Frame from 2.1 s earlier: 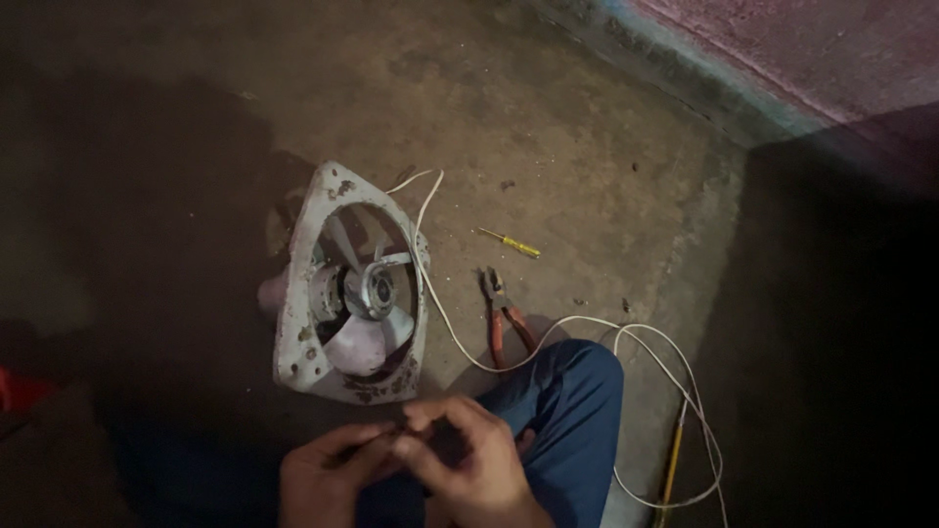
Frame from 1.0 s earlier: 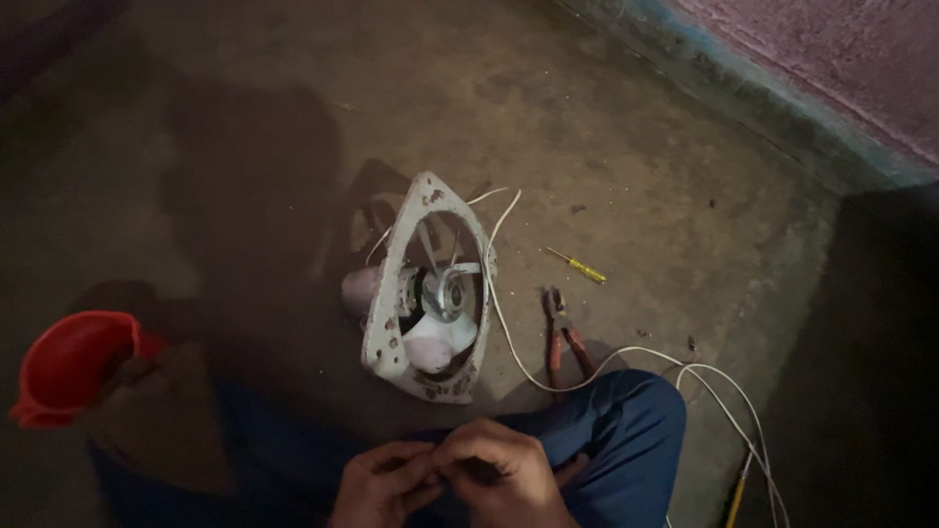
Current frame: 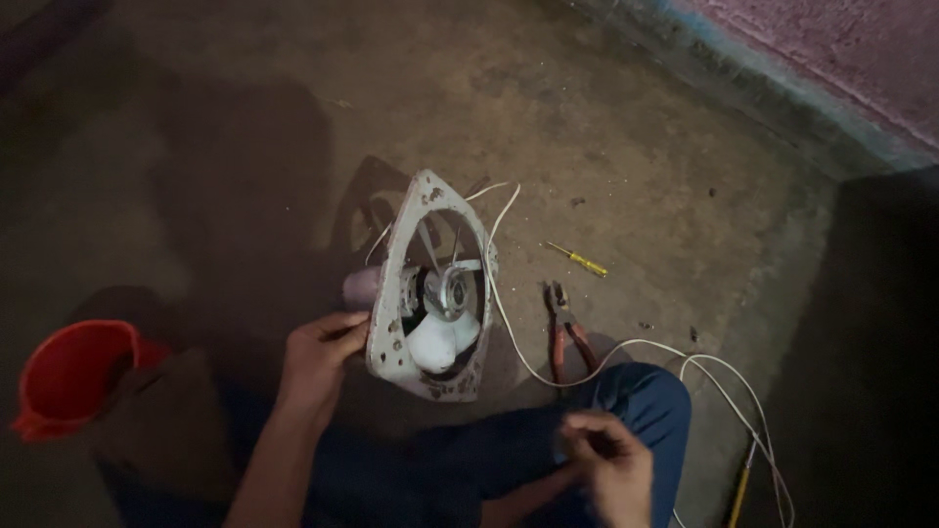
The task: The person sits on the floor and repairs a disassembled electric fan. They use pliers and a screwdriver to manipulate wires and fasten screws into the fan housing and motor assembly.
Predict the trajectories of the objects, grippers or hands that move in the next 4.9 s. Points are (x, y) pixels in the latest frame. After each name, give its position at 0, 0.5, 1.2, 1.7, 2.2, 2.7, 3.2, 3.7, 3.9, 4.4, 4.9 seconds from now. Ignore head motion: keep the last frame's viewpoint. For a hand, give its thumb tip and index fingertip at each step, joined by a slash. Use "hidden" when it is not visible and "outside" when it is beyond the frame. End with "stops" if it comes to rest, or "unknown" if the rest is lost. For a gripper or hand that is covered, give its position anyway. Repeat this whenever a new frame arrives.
small metal screw: (565, 427) (523, 380) (467, 381) (403, 329) (400, 334) (395, 333) (394, 334) (396, 333) (395, 333) (395, 332) hidden
left hand: (370, 327)/(375, 318) (374, 336)/(380, 323) (373, 340)/(379, 328) (391, 348)/(374, 313) stops
right hand: (572, 436)/(572, 419) (531, 387)/(530, 374) (472, 391)/(472, 377) (404, 335)/(401, 318) (404, 336)/(398, 321) (402, 338)/(392, 325) (399, 338)/(394, 325) (399, 340)/(394, 323) (398, 337)/(395, 322) (394, 338)/(404, 332) (391, 320)/(408, 328)

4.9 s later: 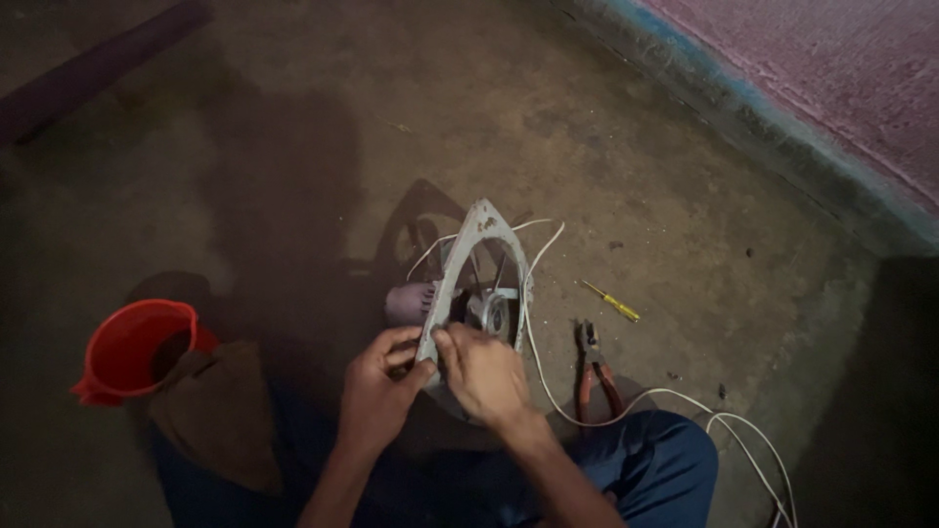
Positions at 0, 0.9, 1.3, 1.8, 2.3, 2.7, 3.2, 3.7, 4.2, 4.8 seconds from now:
white metal exhaust fan: (474, 301) (473, 298) (475, 291) (478, 293) (478, 294) (483, 294) (474, 305) (471, 308) (486, 307) (502, 297)
red-handled pliers: (593, 365) (593, 365) (593, 365) (593, 365) (593, 365) (593, 365) (593, 365) (610, 344) outside outside
left hand: (433, 363)/(424, 333) (432, 362)/(425, 331) (433, 361)/(422, 331) (427, 365)/(428, 353) (419, 357)/(429, 343) (420, 358)/(427, 345) (421, 347)/(423, 332) (421, 345)/(422, 329) (425, 338)/(426, 327) (434, 305)/(435, 300)
right hand: (442, 335)/(455, 344) (442, 332)/(452, 336) (438, 341)/(451, 333) (443, 353)/(451, 336) (441, 342)/(450, 335) (447, 345)/(451, 330) (516, 322)/(530, 332) (599, 359)/(619, 346) outside outside

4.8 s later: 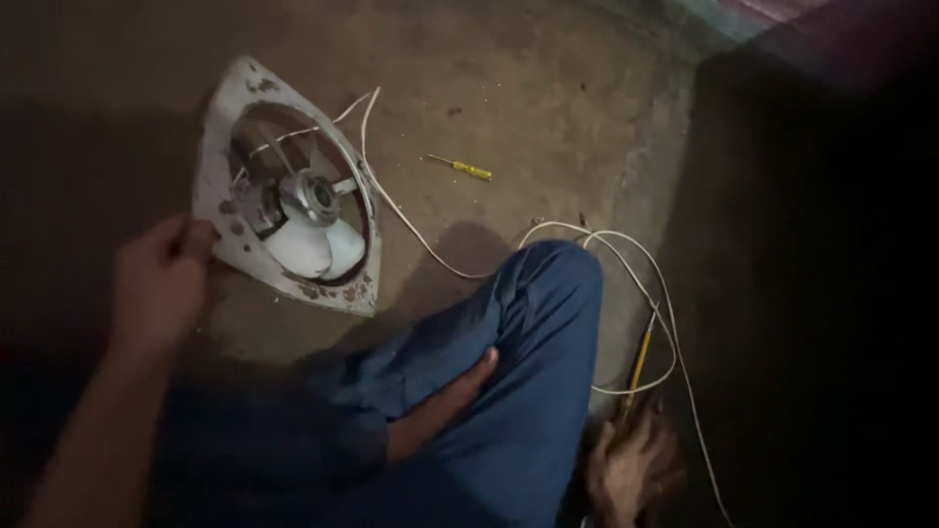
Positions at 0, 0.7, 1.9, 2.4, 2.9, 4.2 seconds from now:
white metal exhaust fan: (286, 197) (313, 200) (231, 198) stops
red-handled pliers: (650, 440) (667, 479) hidden hidden hidden hidden
small bolt with washer: hidden (547, 281) (321, 377) (319, 382) (306, 380) (306, 376)
left hand: (205, 229)/(216, 227) (222, 230)/(215, 227) (281, 398)/(286, 385) (277, 394)/(278, 386) (271, 392)/(268, 386) (249, 378)/(257, 367)
right hand: (552, 406)/(579, 390) (522, 352)/(536, 319) (312, 381)/(305, 370) (306, 381)/(301, 378) (289, 386)/(284, 378) (305, 377)/(302, 366)

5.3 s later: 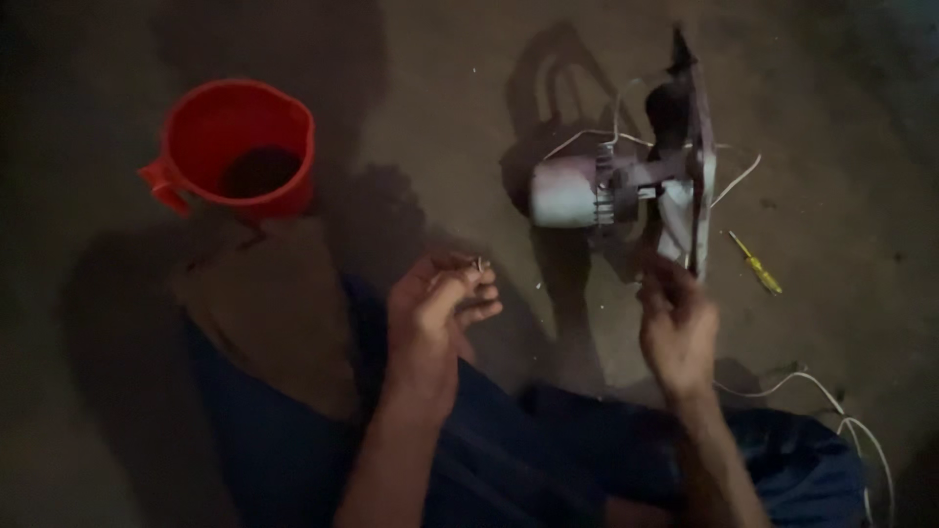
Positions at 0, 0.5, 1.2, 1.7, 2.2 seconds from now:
white metal exhaust fan: (646, 183) (646, 187) (667, 203) (637, 212) (640, 216)
small bolt with washer: (480, 265) (466, 271) (492, 285) (531, 318) (548, 320)
left hand: (468, 273)/(478, 267) (455, 277)/(462, 271) (479, 288)/(486, 283) (512, 304)/(530, 312) (528, 315)/(539, 315)
right hand: (648, 278)/(643, 254) (578, 284)/(578, 271) (599, 382)/(586, 356) (652, 328)/(638, 308) (636, 351)/(628, 334)

